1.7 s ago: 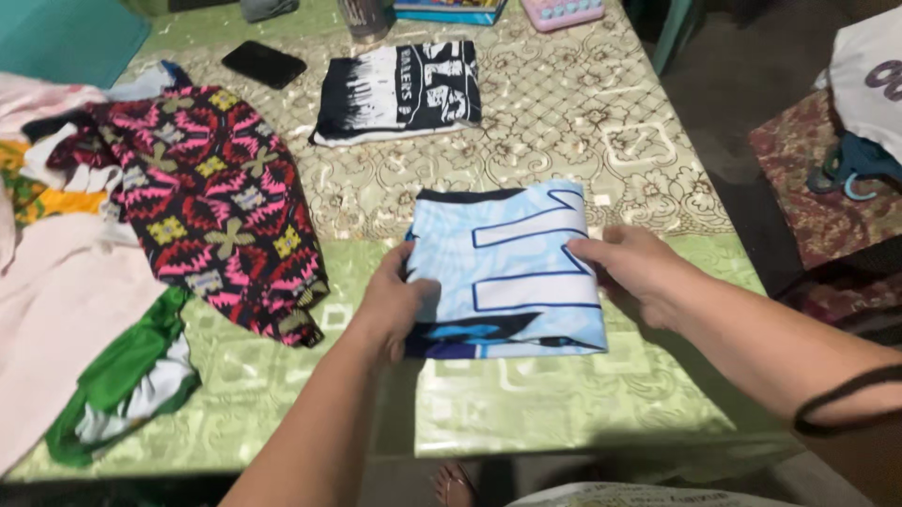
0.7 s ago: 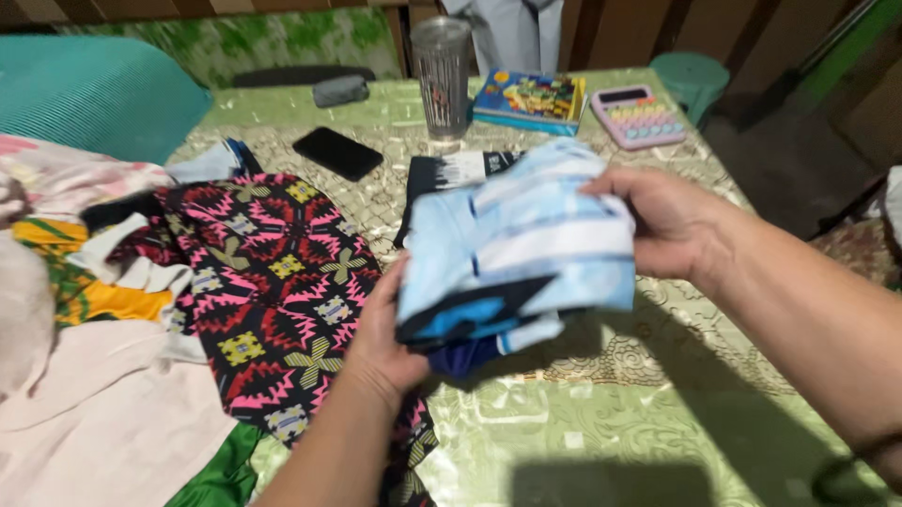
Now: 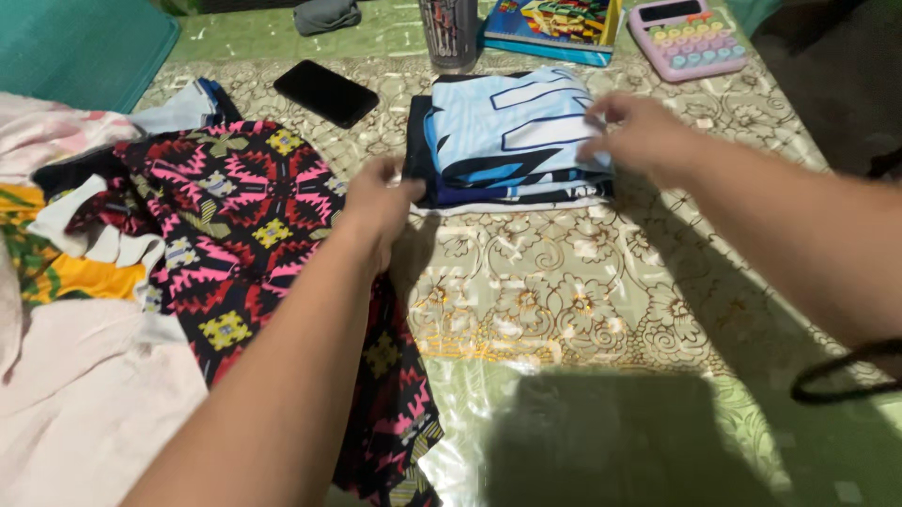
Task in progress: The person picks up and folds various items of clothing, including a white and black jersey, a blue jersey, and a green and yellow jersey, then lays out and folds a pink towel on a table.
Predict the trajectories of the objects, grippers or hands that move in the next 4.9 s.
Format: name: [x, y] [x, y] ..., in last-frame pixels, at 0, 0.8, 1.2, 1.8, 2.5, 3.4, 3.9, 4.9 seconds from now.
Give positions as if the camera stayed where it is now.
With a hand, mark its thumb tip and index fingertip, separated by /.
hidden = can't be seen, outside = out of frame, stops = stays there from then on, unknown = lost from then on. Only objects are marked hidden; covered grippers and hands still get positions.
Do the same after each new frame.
green, yellow and white jersey: [68, 268] [68, 268] [68, 268] outside [552, 428] [532, 488] [635, 437] outside
pale pink towel: [85, 394] [85, 394] [85, 394] [85, 394] [141, 319] [60, 388] [143, 413] [143, 413]
left hand: [423, 185]/[403, 157] [433, 218]/[427, 195] [288, 407]/[261, 383] [385, 501]/[368, 479] [276, 462]/[263, 431] [341, 425]/[341, 372] [451, 444]/[441, 397] [645, 503]/[625, 459]
right hand: [585, 147]/[592, 123] [613, 183]/[606, 171] [441, 332]/[437, 321] [342, 419]/[344, 439] [721, 309]/[707, 318] [439, 436]/[449, 400] [862, 346]/[780, 321] [820, 377]/[781, 364]

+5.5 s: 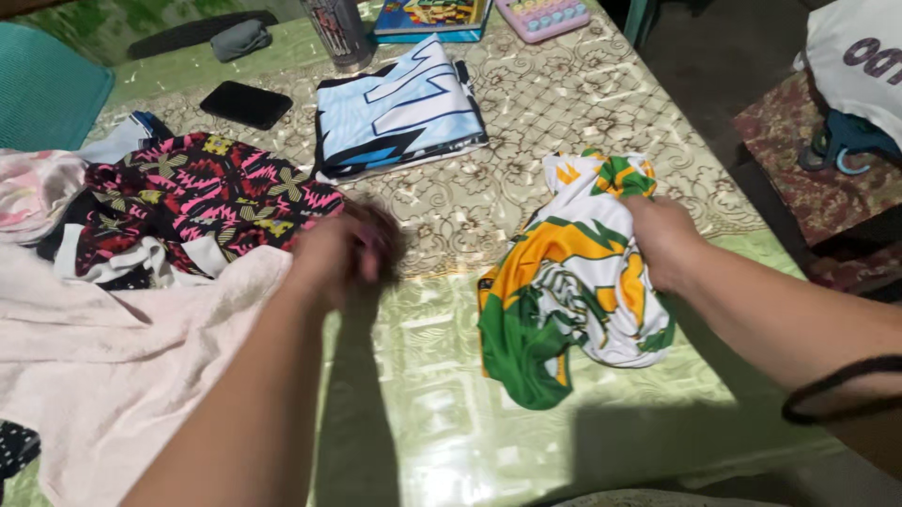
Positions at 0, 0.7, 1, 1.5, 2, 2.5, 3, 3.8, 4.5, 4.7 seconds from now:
green, yellow and white jersey: [575, 279] [634, 250] [721, 261] [670, 321] [686, 315] [675, 266] [656, 313] [639, 326] [625, 348] [612, 251]
black garment with pink floral pattern: [218, 197] [242, 194] stops
left hand: [366, 224]/[374, 227] [523, 333]/[514, 288] [535, 296]/[516, 256] [440, 355]/[437, 360] [461, 307]/[464, 292] [452, 325]/[466, 337] [499, 292]/[472, 273] [444, 334]/[417, 368] [528, 299]/[503, 316] [518, 166]/[527, 150]
right hand: [620, 199]/[609, 204] [716, 134]/[683, 136] outside/[896, 135] [789, 267]/[783, 199] [793, 189]/[775, 186] [827, 289]/[816, 270] [797, 269]/[790, 215] [758, 232]/[748, 192] [796, 321]/[785, 311] [780, 142]/[768, 141]

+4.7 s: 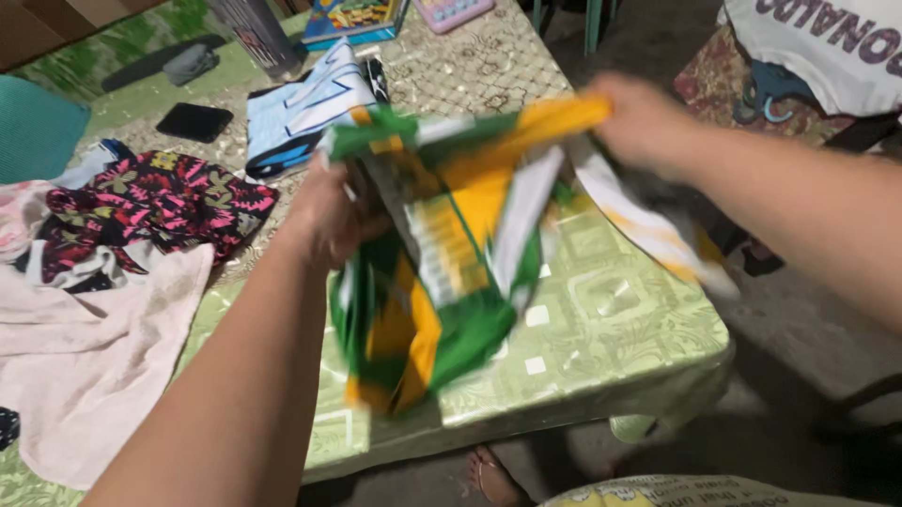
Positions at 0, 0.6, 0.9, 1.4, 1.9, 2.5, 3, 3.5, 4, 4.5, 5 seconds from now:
green, yellow and white jersey: [458, 232] [454, 182] [464, 215] [472, 222] [466, 228] [489, 247] [491, 244] [492, 253] [493, 262] [501, 260] [496, 238]
left hand: [352, 168]/[367, 154] [324, 304]/[330, 286] [339, 345]/[326, 341] [367, 330]/[358, 338] [348, 320]/[351, 323] [391, 383]/[410, 353] [338, 312]/[300, 296] [329, 335]/[297, 313] [421, 429]/[407, 412] [388, 394]/[368, 394] [297, 243]/[314, 237]
right hand: [591, 121]/[587, 121] [621, 199]/[602, 180] [661, 254]/[654, 231] [628, 274]/[634, 265] [613, 277]/[619, 264] [646, 304]/[654, 302] [532, 390]/[496, 317] [477, 388]/[456, 355] [700, 318]/[701, 297] [683, 376]/[676, 331] [667, 203]/[653, 203]

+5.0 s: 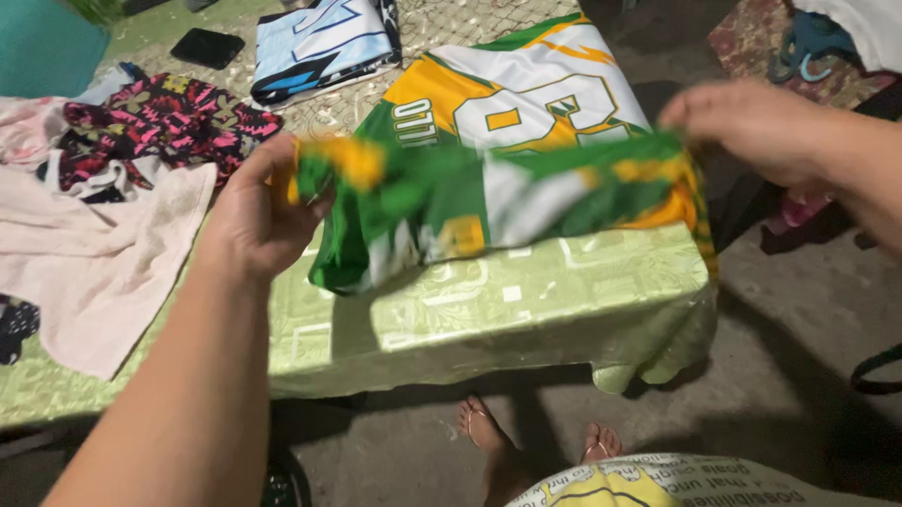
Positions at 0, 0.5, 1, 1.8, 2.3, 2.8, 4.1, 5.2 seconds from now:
green, yellow and white jersey: [493, 166] [489, 155] [484, 189] [488, 198] [475, 206] [490, 189] [431, 179] [479, 194]
left hand: [289, 155]/[306, 152] [356, 230]/[351, 236] [324, 287]/[301, 289] [334, 251]/[340, 266] [368, 232]/[379, 241] [361, 248]/[371, 248] [359, 76]/[390, 86] [298, 93]/[294, 71]
right hand: [676, 140]/[662, 142] [628, 219]/[643, 189] [629, 186]/[629, 166] [543, 170]/[546, 157] [397, 158]/[400, 154] [465, 290]/[433, 279] [392, 59]/[381, 55] [636, 31]/[638, 22]

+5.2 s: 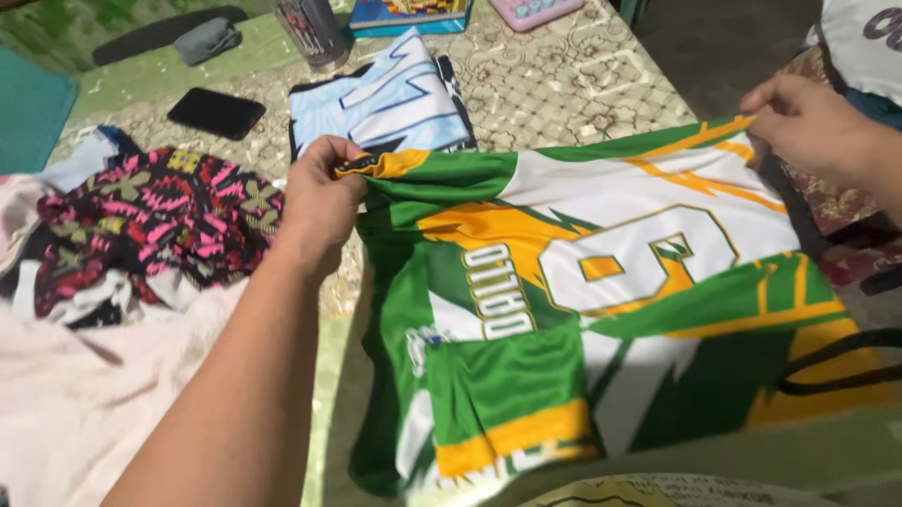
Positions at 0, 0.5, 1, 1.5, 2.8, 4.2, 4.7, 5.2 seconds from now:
green, yellow and white jersey: [578, 303] [618, 346] [634, 364] [588, 369] [571, 354] [528, 344] [562, 348] [595, 351]
left hand: [366, 185]/[365, 161] [376, 340]/[384, 338] [409, 425]/[420, 417] [409, 307]/[419, 278] [367, 288]/[351, 261] [338, 378]/[335, 367] [467, 372]/[459, 347] [756, 377]/[738, 308]
right hand: [748, 122]/[746, 110] [812, 246]/[809, 223] [733, 329]/[719, 300] [508, 314]/[499, 290] [390, 506]/[377, 408] [805, 280]/[800, 280] [843, 262]/[809, 294] outside/[842, 266]

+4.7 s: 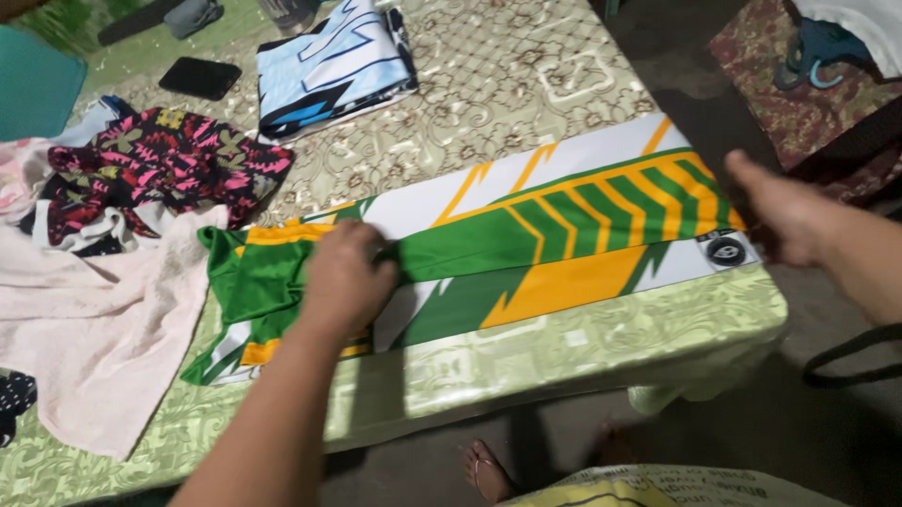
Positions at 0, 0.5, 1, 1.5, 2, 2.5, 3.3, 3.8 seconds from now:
green, yellow and white jersey: [479, 251] [510, 248] [536, 258] [473, 260] [452, 264] [359, 289] [290, 227] [264, 134]
left hand: [386, 265]/[380, 245] [630, 255]/[618, 199] [484, 196]/[507, 194] [448, 236]/[403, 189] [460, 293]/[414, 245] [233, 299]/[261, 299] [276, 234]/[303, 232] [195, 152]/[250, 138]
right hand: [733, 161]/[716, 199] [779, 157]/[735, 166] [635, 162]/[600, 118] [617, 223]/[645, 180] [615, 202]/[582, 192] [303, 220]/[315, 190] [296, 165]/[291, 163] [295, 65]/[290, 60]

